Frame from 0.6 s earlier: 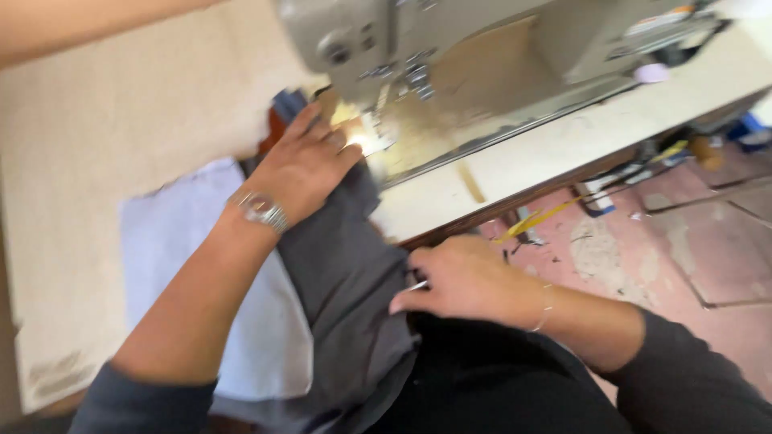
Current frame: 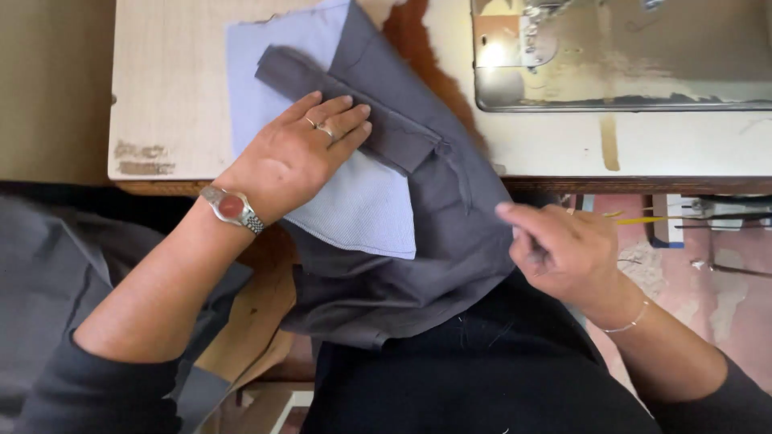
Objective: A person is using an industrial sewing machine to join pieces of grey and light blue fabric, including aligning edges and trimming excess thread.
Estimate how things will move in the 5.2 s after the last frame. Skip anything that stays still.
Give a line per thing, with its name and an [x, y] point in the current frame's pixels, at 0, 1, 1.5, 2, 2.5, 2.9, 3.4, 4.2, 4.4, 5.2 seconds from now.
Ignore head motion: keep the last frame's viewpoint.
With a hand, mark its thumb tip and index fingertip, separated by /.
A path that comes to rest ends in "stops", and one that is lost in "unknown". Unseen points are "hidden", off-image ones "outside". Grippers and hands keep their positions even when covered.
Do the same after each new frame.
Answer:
grey trousers with light blue pocket lining and zipper: [404, 199] [374, 209] [375, 223] [380, 207] [371, 198] [373, 197] [373, 197] [371, 178] [355, 181] [348, 190]
small metal thread snips: hidden [412, 157] [450, 128] [444, 143] [385, 62] [512, 77] [694, 98] [684, 105] stops
left hand: [324, 140]/[366, 129] [384, 155]/[387, 155] [418, 183]/[407, 177] [290, 14]/[297, 26] [312, 92]/[314, 97] [330, 118]/[330, 100] [302, 117]/[322, 132] [249, 135]/[215, 95] [237, 126]/[185, 102] [312, 169]/[283, 213]
right hand: [521, 228]/[511, 211] [417, 155]/[426, 142] [442, 139]/[453, 109] [447, 145]/[445, 132] [389, 73]/[405, 78] [681, 140]/[677, 137] [707, 111]/[708, 82] [537, 120]/[533, 113] [518, 126]/[520, 112] [237, 288]/[267, 219]

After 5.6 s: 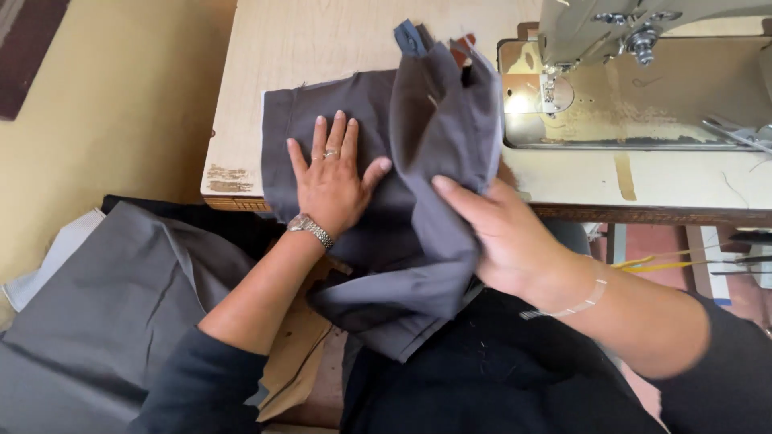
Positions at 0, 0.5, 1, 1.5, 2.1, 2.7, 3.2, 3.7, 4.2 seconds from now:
grey trousers with light blue pocket lining and zipper: [404, 205] [426, 210] [471, 217] [468, 201] [469, 196] [472, 204] [465, 200] [451, 208] [430, 185]
left hand: [385, 160]/[354, 124] [349, 218]/[340, 151] [391, 249]/[385, 175] [459, 166]/[445, 136] [474, 143]/[437, 155] [484, 157]/[440, 163] [490, 159]/[441, 156] [482, 130]/[446, 127] [456, 119]/[437, 116]
right hand: [434, 181]/[422, 172] [653, 249]/[664, 229] [705, 257]/[696, 250] [501, 161]/[515, 118] [507, 169]/[520, 159] [494, 162]/[511, 155] [494, 164]/[532, 134] [485, 240]/[456, 172] [469, 220]/[431, 152]

